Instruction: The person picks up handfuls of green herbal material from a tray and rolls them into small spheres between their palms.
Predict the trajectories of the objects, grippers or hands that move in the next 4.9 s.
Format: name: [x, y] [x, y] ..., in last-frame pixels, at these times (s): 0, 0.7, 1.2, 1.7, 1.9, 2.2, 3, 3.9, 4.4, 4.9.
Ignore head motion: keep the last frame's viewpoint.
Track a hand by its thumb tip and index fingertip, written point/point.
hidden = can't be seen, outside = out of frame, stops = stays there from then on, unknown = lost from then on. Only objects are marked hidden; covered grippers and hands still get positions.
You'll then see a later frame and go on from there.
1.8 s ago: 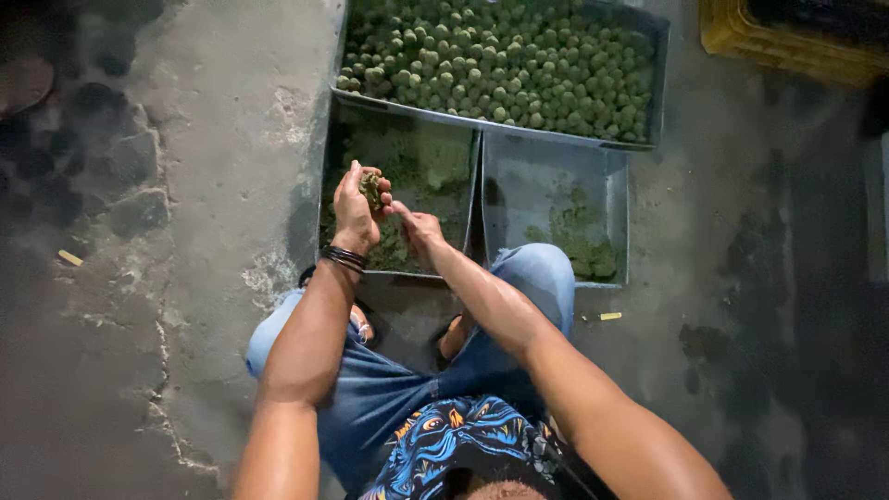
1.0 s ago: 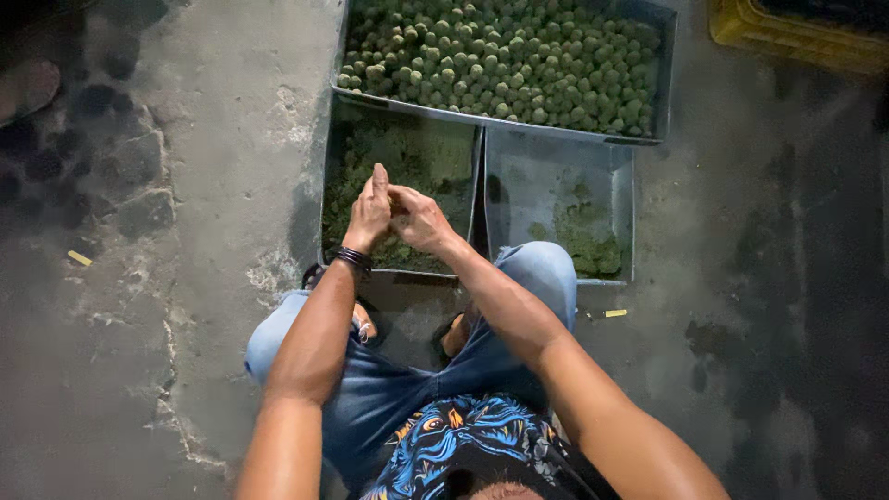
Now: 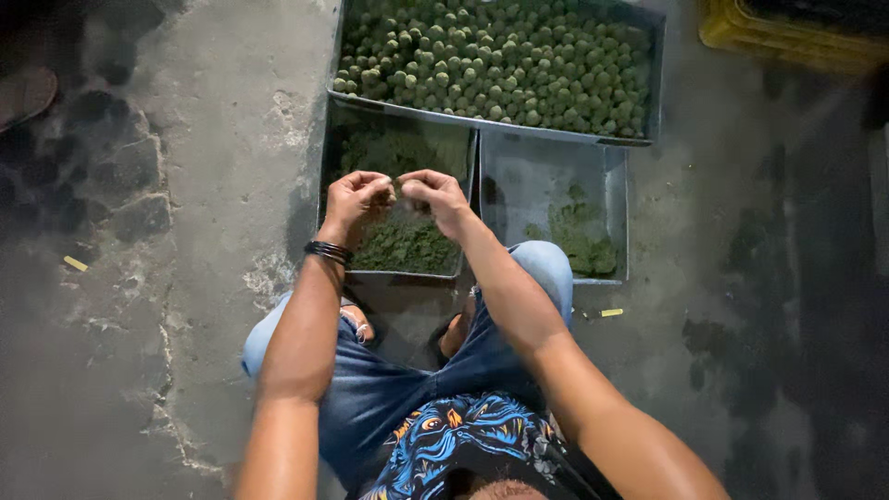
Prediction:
clump of green herbal material: [385, 196] hidden hidden hidden [381, 207] [378, 206] [369, 181] [368, 182] [378, 201] [340, 208]
small green herbal ball: [413, 196] [419, 198] [429, 197] hidden hidden hidden [426, 187] [420, 190] [443, 188] hidden
left hand: [386, 180]/[387, 181] [409, 189]/[405, 200] [391, 174]/[395, 184] [378, 178]/[387, 182] [377, 181]/[385, 185] [374, 180]/[382, 184] [356, 161]/[370, 171] [362, 160]/[372, 165] [370, 177]/[380, 180] unknown
right hand: [407, 189]/[403, 180] [410, 202]/[406, 190] [426, 185]/[421, 176] [438, 166]/[438, 191] [408, 195]/[407, 197] [423, 177]/[427, 206] [427, 163]/[423, 173] [418, 166]/[414, 187] [445, 166]/[438, 185] [435, 173]/[438, 178]

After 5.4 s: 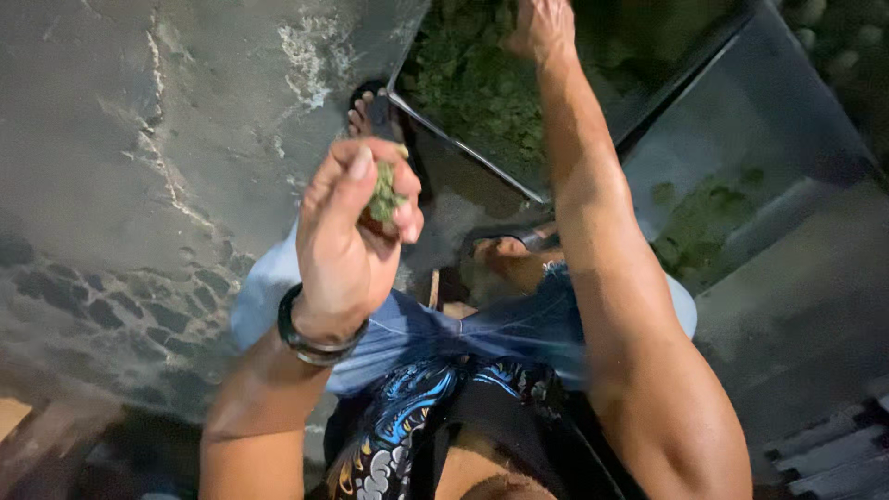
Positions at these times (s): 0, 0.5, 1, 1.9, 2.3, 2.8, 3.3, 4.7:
clump of green herbal material: [382, 194] [402, 180] [458, 231] [495, 184] [493, 188] [494, 193] [489, 189] [501, 219]
small green herbal ball: hidden hidden hidden hidden [521, 219] [574, 175] hidden hidden
left hand: [356, 162]/[383, 157] [377, 152]/[405, 149] [425, 199]/[468, 183] [507, 133]/[524, 140] [510, 142]/[509, 146] [504, 154]/[512, 151] [499, 146]/[505, 142] [515, 185]/[522, 173]
right hand: [505, 35]/outside [522, 9]/outside [527, 78]/[558, 40] [499, 240]/[518, 223] [513, 222]/[524, 196] [566, 172]/[574, 148] [540, 156]/[538, 151] [605, 167]/[574, 185]

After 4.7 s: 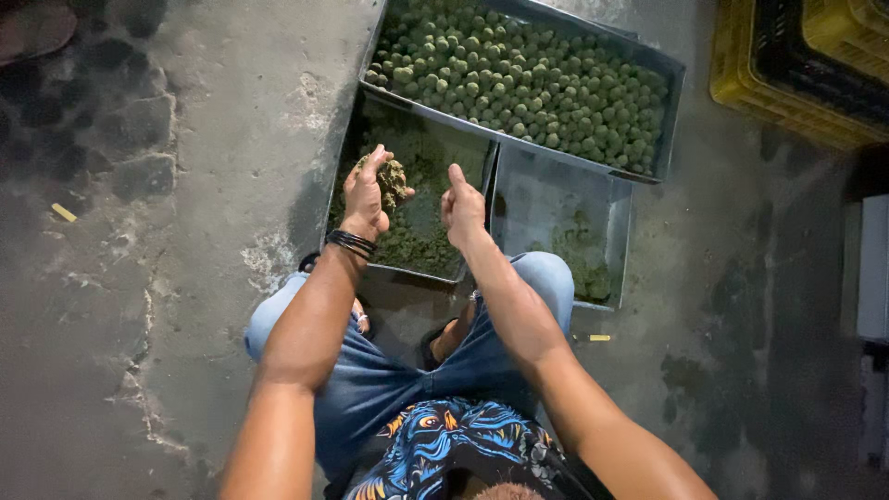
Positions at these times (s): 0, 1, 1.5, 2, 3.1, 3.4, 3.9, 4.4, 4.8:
small green herbal ball: hidden [447, 192] [442, 194] [441, 195] [435, 188] [435, 191] [430, 189] hidden hidden
left hand: [380, 146]/[390, 154] [380, 151]/[390, 157] [376, 148]/[387, 155] [375, 146]/[387, 154] [363, 152]/[380, 154] [361, 154]/[373, 156] [358, 156]/[365, 158] [371, 142]/[388, 144] [387, 159]/[393, 172]
right hand: [455, 169]/[451, 192] [457, 168]/[446, 173] [445, 173]/[441, 176] [449, 169]/[440, 186] [444, 168]/[433, 182] [446, 161]/[437, 183] [434, 163]/[426, 179] [504, 130]/[491, 134] [400, 204]/[400, 164]

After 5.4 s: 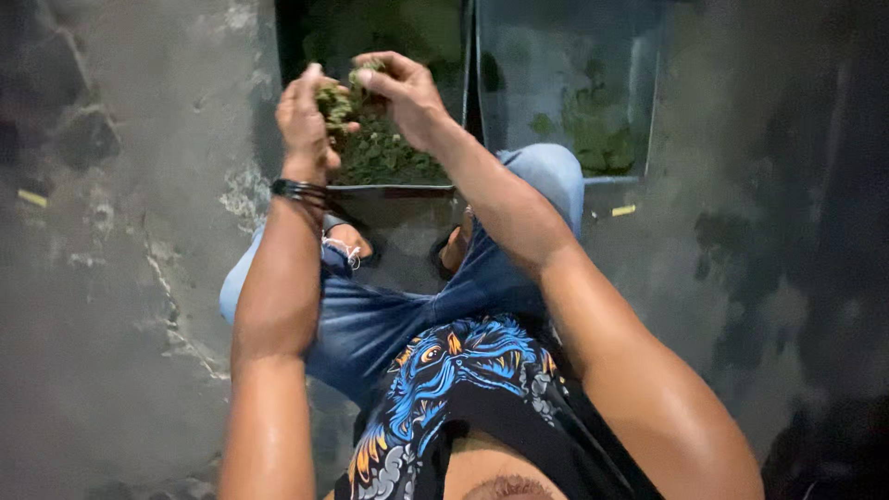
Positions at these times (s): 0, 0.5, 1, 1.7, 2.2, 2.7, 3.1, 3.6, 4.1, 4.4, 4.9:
clump of green herbal material: [333, 107] [331, 106] [322, 106] [308, 106] [316, 114] [316, 114] [316, 116] [315, 112] [306, 107] [308, 110] [318, 113]
small green herbal ball: [367, 74] hidden hidden hidden hidden hidden hidden hidden hidden [383, 107] hidden
right hand: [367, 75]/[360, 64] [383, 93]/[385, 90] unknown

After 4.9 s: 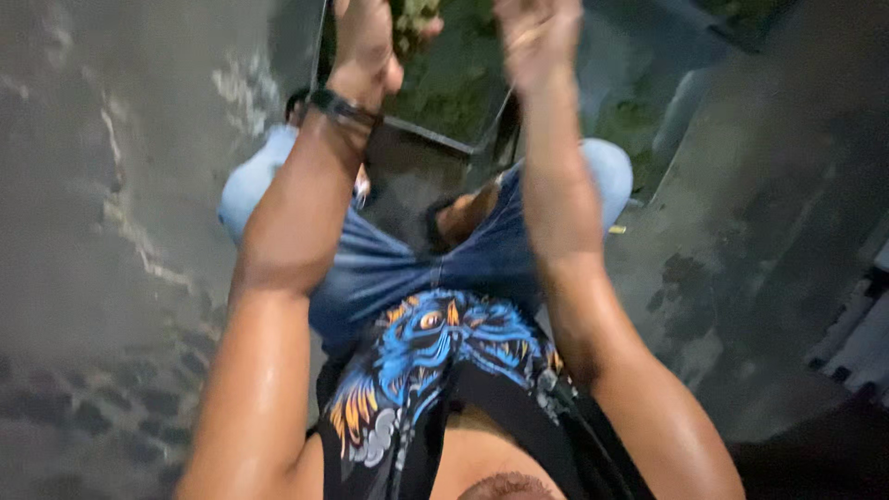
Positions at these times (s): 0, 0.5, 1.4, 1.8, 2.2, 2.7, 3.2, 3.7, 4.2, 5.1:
clump of green herbal material: [413, 19] [417, 28] [425, 42] [421, 43] [418, 49] [416, 45] [414, 44] [408, 38] [412, 43] [413, 47]
small green herbal ball: hidden hidden [472, 20] [462, 45] [464, 54] [465, 64] [473, 61] [478, 55] [475, 58] hidden
right hand: outside/[505, 10] [447, 62]/[452, 6] [478, 24]/[472, 6] [462, 33]/[457, 27] [476, 15]/[477, 55] [460, 49]/[455, 31] [489, 15]/[479, 50] [493, 6]/[480, 47] [487, 11]/[478, 51] [463, 25]/[459, 59]

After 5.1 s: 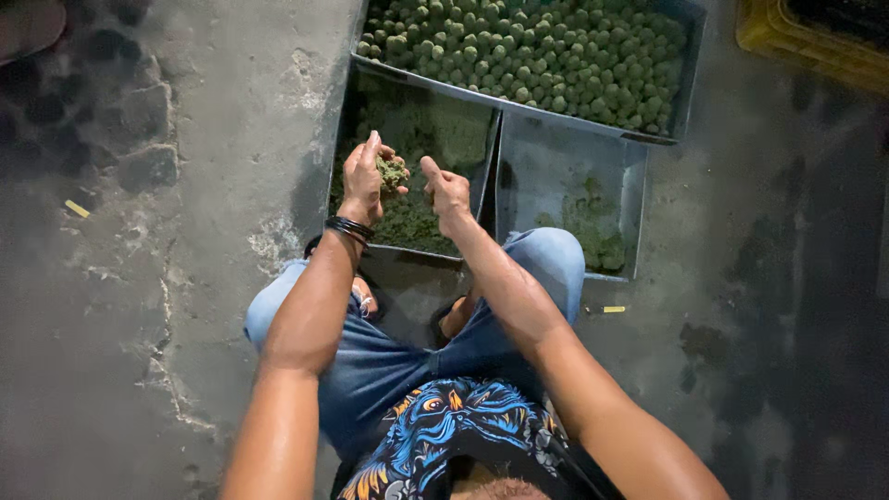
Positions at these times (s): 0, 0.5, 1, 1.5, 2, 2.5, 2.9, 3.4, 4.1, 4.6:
clump of green herbal material: [392, 174] [390, 174] [398, 177] [396, 191] [391, 200] [393, 200] [396, 190] [390, 186] [383, 180] [388, 177]
small green herbal ball: hidden hidden hidden hidden hidden [413, 182] [430, 185] [439, 180] [435, 183] hidden
left hand: [373, 131]/[388, 149] [373, 132]/[387, 151] [377, 137]/[392, 154] [382, 149]/[400, 175] [375, 158]/[388, 173] [384, 157]/[394, 176] [387, 145]/[396, 170] [385, 142]/[395, 169] [373, 143]/[388, 159] [379, 140]/[393, 154]
right hand: [429, 158]/[431, 181] [424, 163]/[428, 184] [447, 151]/[445, 135] [397, 202]/[395, 173] [396, 211]/[388, 180] [410, 185]/[405, 174] [427, 165]/[426, 162] [446, 147]/[438, 167] [441, 158]/[433, 165] [449, 151]/[446, 177]

